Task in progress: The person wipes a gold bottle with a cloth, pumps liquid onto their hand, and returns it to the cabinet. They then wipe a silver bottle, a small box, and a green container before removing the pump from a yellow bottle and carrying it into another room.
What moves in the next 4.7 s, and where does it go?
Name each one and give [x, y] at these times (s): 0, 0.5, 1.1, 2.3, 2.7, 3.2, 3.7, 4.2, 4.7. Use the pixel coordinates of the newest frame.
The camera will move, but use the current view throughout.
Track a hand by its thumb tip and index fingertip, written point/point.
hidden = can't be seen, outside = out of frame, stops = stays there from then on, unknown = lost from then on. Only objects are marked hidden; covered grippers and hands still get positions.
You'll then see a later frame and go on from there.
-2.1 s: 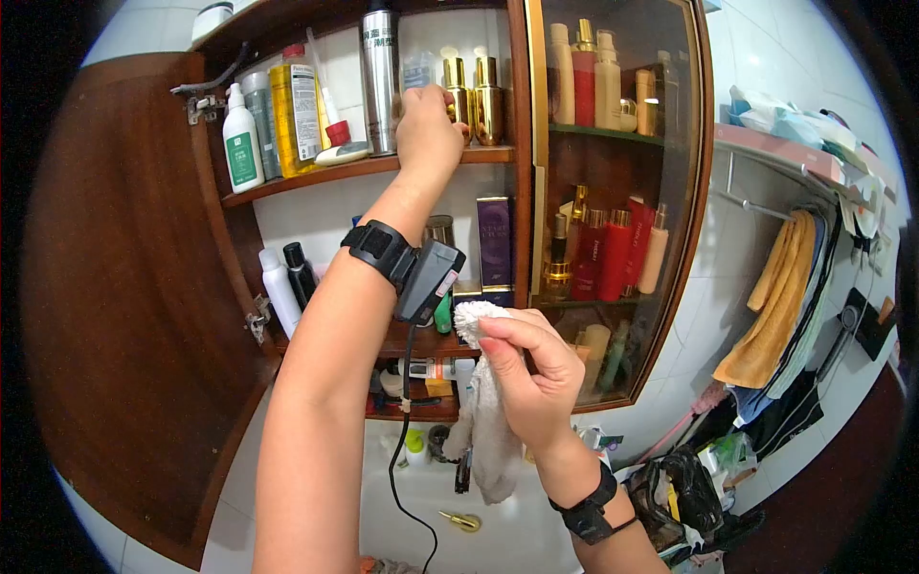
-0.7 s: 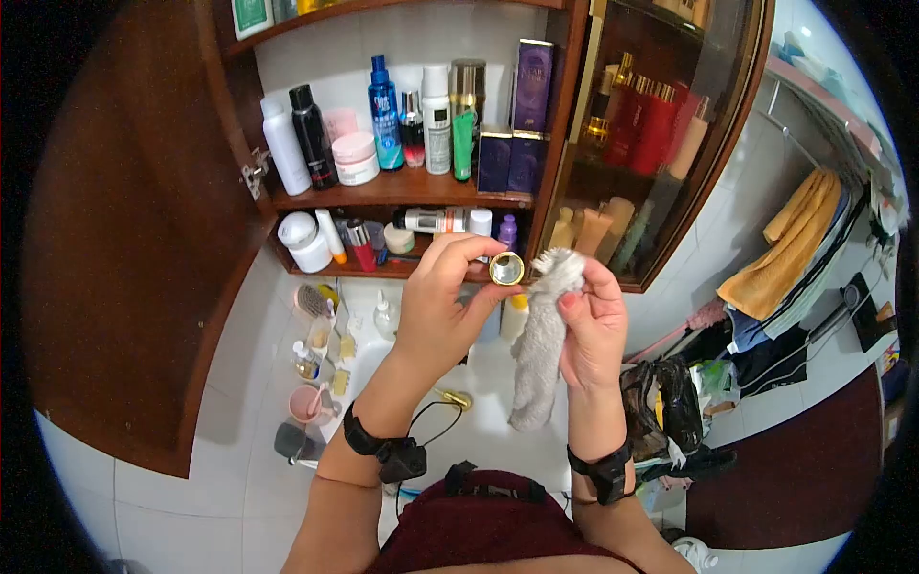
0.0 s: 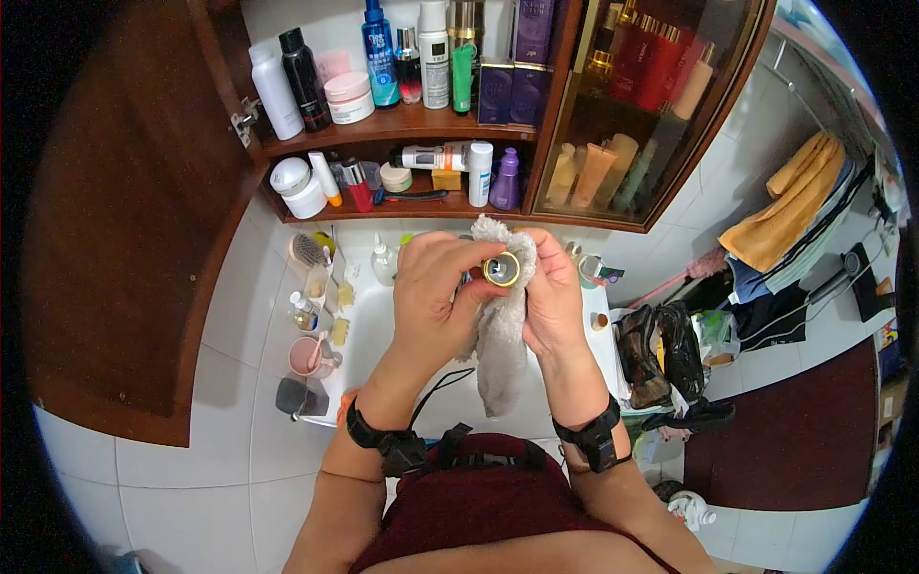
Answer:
gold bottle cap: [500, 268] [492, 301] [466, 302] [512, 267] [471, 246] [473, 246] [581, 334] [638, 361] [615, 346]
light grey cloth: [501, 330] [487, 336] [463, 335] [493, 365] [481, 351] [474, 361] [502, 390] [543, 416] [515, 413]
left hand: [499, 283]/[497, 248] [492, 311]/[491, 280] [464, 315]/[462, 281] [510, 290]/[502, 258] [437, 222]/[474, 233] [437, 230]/[475, 242] [576, 351]/[586, 304] [628, 372]/[652, 329] [611, 358]/[625, 308]
right hand: [520, 244]/[511, 237] [508, 248]/[496, 249] [491, 251]/[481, 248] [555, 277]/[545, 275] [542, 277]/[529, 273] [544, 282]/[529, 272] [591, 313]/[582, 272] [659, 340]/[638, 314] [647, 318]/[612, 313]

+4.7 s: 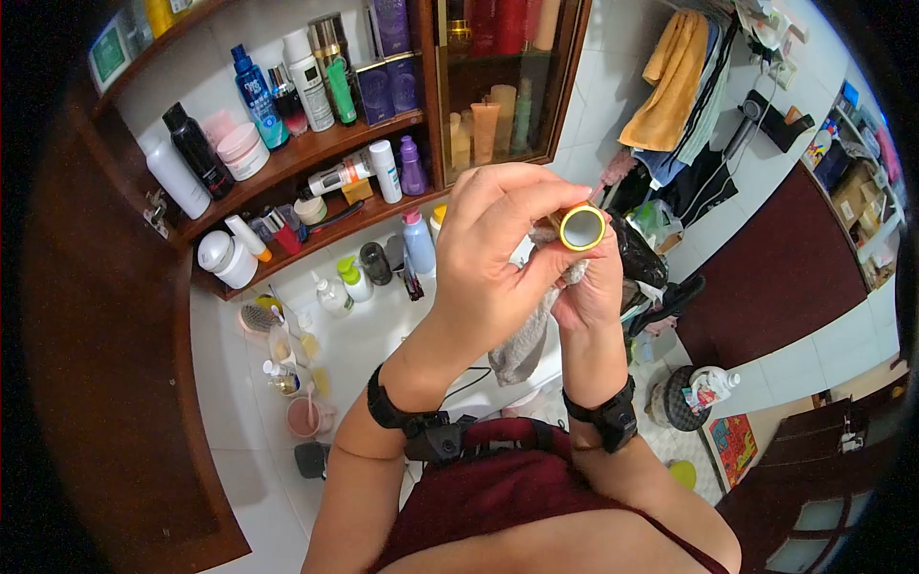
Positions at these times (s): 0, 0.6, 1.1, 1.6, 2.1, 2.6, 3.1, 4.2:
gold pump bottle: hidden hidden hidden hidden hidden hidden [434, 324] [424, 277]
gold bottle cap: [579, 227] [532, 225] [533, 228] [540, 231] [522, 243] [463, 278] [472, 284] [482, 253]
light grey cloth: [526, 333] [524, 317] [541, 293] [553, 285] [528, 293] [498, 329] [479, 318] [482, 276]
left hand: [580, 242]/[572, 191] [543, 242]/[523, 198] [534, 239]/[523, 200] [549, 244]/[531, 203] [538, 261]/[519, 227] [469, 287]/[463, 259] [436, 311]/[427, 314] [396, 276]/[424, 255]
right hand: [591, 202]/[561, 212] [560, 207]/[542, 225] [593, 183]/[562, 189] [600, 199]/[594, 177] [538, 209]/[509, 201] [468, 264]/[459, 277] [472, 269]/[463, 282] [487, 238]/[475, 242]

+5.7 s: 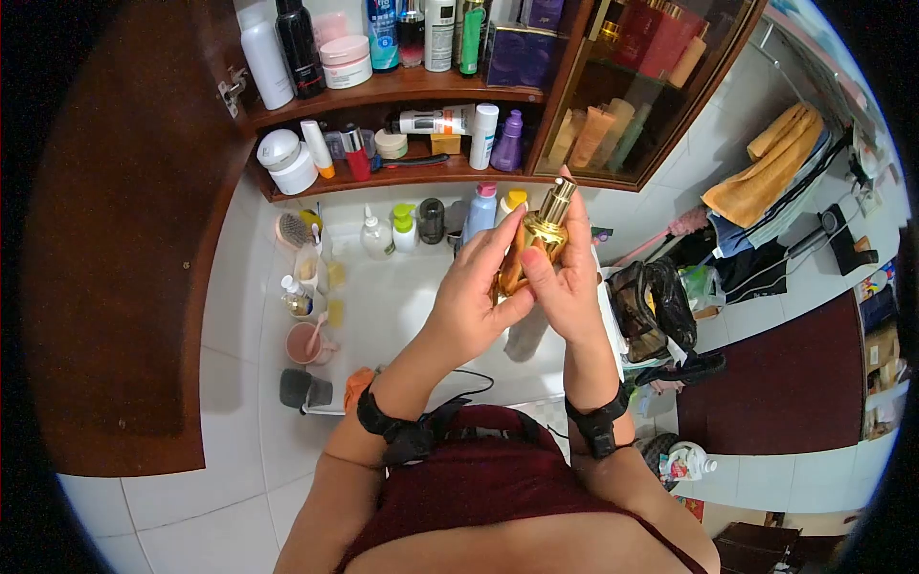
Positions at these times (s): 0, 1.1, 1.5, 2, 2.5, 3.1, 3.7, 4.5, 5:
gold pump bottle: [533, 247] [510, 295] [517, 298] hidden hidden hidden [530, 277] [595, 293] [639, 304]
light grey cloth: [527, 330] [499, 346] [489, 352] [488, 350] [487, 349] hidden hidden [485, 295] [549, 350]
left hand: [539, 294]/[519, 212] [510, 212]/[504, 177] [517, 222]/[519, 186] [593, 279]/[588, 247] [644, 333]/[642, 297] [637, 280]/[626, 238] [539, 195]/[514, 194] [681, 311]/[677, 263] [698, 380]/[701, 347]
right hand: [532, 242]/[568, 176] [490, 293]/[505, 221] [499, 290]/[508, 210] [620, 312]/[605, 229] [641, 322]/[619, 217] [642, 318]/[624, 205] [507, 286]/[526, 203] [666, 310]/[638, 210] [673, 325]/[648, 222]

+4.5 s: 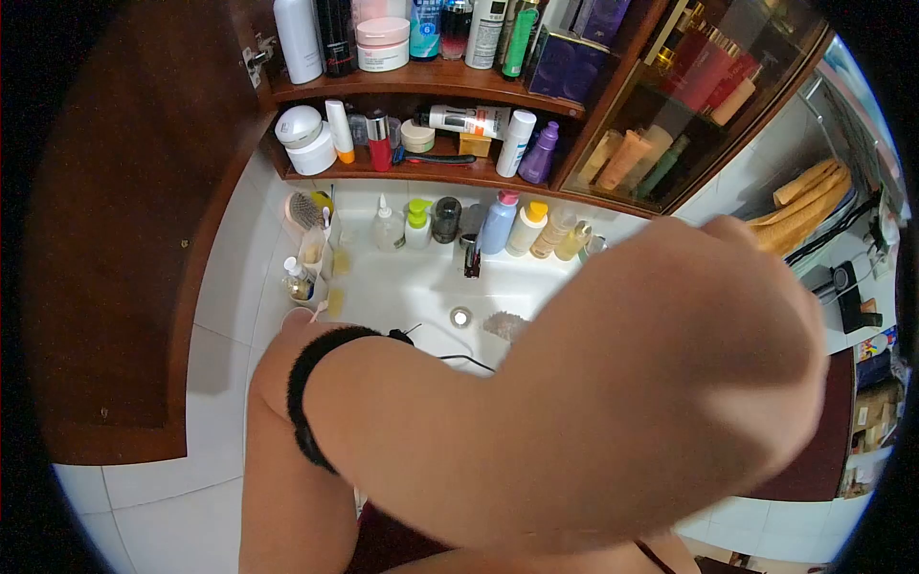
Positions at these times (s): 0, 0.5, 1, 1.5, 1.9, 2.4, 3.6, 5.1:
gold pump bottle: [622, 344] [663, 362] [660, 388] [570, 391] [567, 385] [579, 388] [590, 346] [622, 325]
light grey cloth: [505, 327] [565, 396] [548, 393] [533, 391] [537, 382] [530, 396] [553, 377] [563, 368]
left hand: [716, 396]/[725, 350] [715, 461]/[727, 435] [693, 316]/[682, 293] [605, 247]/[581, 235] [604, 250]/[582, 240] [590, 246]/[576, 238] [578, 241]/[574, 231] [595, 311]/[582, 288]
right hand: [691, 377]/[675, 259] [697, 394]/[683, 274] [698, 384]/[700, 265] [551, 406]/[550, 288] [558, 393]/[555, 283] [568, 402]/[545, 306] [571, 350]/[583, 245] [663, 295]/[633, 229]

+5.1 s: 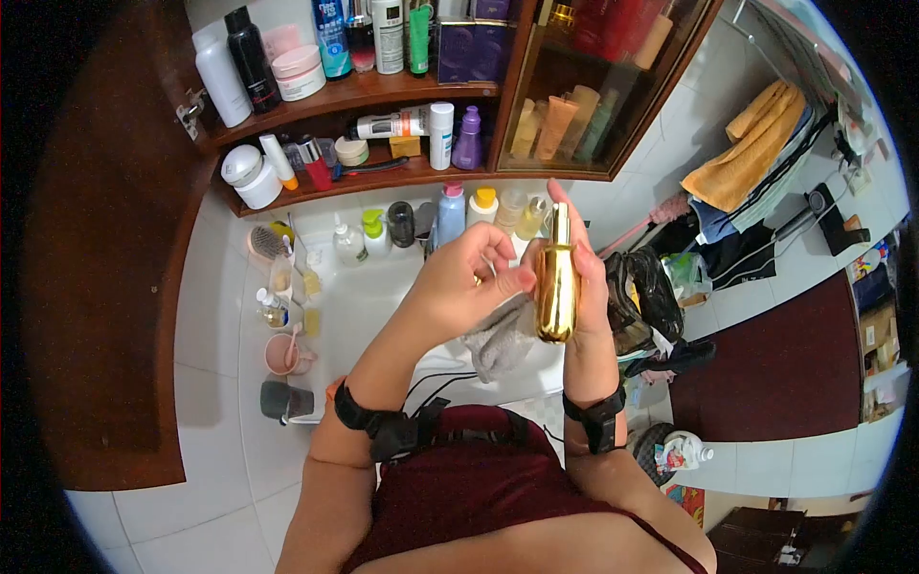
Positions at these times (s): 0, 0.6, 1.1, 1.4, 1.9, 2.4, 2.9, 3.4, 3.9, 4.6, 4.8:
gold pump bottle: [556, 284] [547, 242] [557, 238] [540, 222] [537, 219] [537, 217] [496, 288] [487, 294] [480, 300] [499, 289] [501, 284]
gold bottle cap: [477, 280] [484, 292] [492, 302] [496, 309] [496, 311] [490, 296] [444, 213] [435, 197] [447, 213] [491, 240] [494, 236]
light grey cloth: [503, 339] [523, 325] [540, 300] [551, 283] [552, 276] [533, 289] [478, 322] [466, 319] [482, 351] [517, 343] [508, 350]
left hand: [525, 275]/[510, 256] [552, 299]/[530, 224] [558, 293]/[536, 218] [488, 227]/[544, 236] [490, 227]/[545, 244] [478, 216]/[530, 236] [380, 169]/[429, 159] [411, 187]/[435, 168] [419, 204]/[455, 185] [475, 234]/[498, 225] [481, 236]/[497, 234]
right hand: [585, 242]/[553, 186] [598, 216]/[543, 185] [611, 209]/[546, 177] [597, 207]/[551, 174] [584, 197]/[544, 182] [567, 193]/[544, 173] [491, 279]/[463, 236] [470, 295]/[452, 247] [462, 307]/[457, 270] [477, 293]/[499, 229] [482, 291]/[514, 202]

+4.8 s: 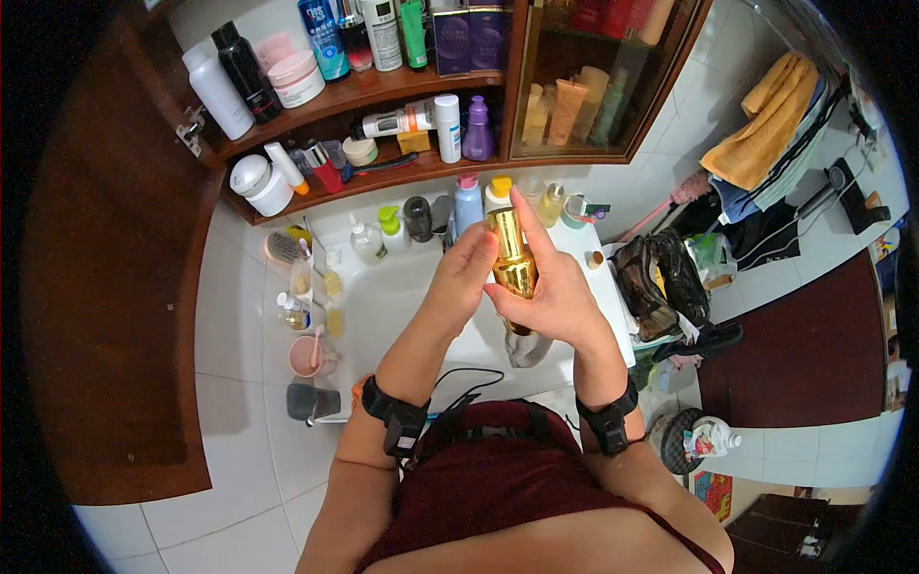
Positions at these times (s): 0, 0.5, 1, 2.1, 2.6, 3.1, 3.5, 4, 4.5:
gold pump bottle: [515, 281] [541, 261] [534, 257] [525, 260] [504, 236] [496, 238] [512, 247] [507, 209] [502, 209]
gold bottle cap: [507, 231] [544, 202] [555, 202] hidden [532, 178] [512, 158] [542, 174] [511, 152] [475, 156]
light grey cloth: [526, 349] [526, 318] [539, 314] [529, 194] [560, 249] [538, 254] [562, 282] [501, 349] hidden
left hand: [492, 232]/[510, 228] [526, 279]/[515, 246] [536, 283]/[519, 226] [491, 256]/[536, 240] [511, 267]/[484, 227] [442, 232]/[521, 258] [450, 238]/[541, 264] [490, 237]/[490, 254] [524, 215]/[508, 178]
right hand: [496, 289]/[524, 194] [522, 251]/[555, 172] [531, 225]/[558, 175] [560, 173]/[531, 136] [597, 193]/[572, 147] [526, 247]/[515, 194] [586, 190]/[537, 173] [489, 238]/[496, 223] [490, 248]/[508, 210]

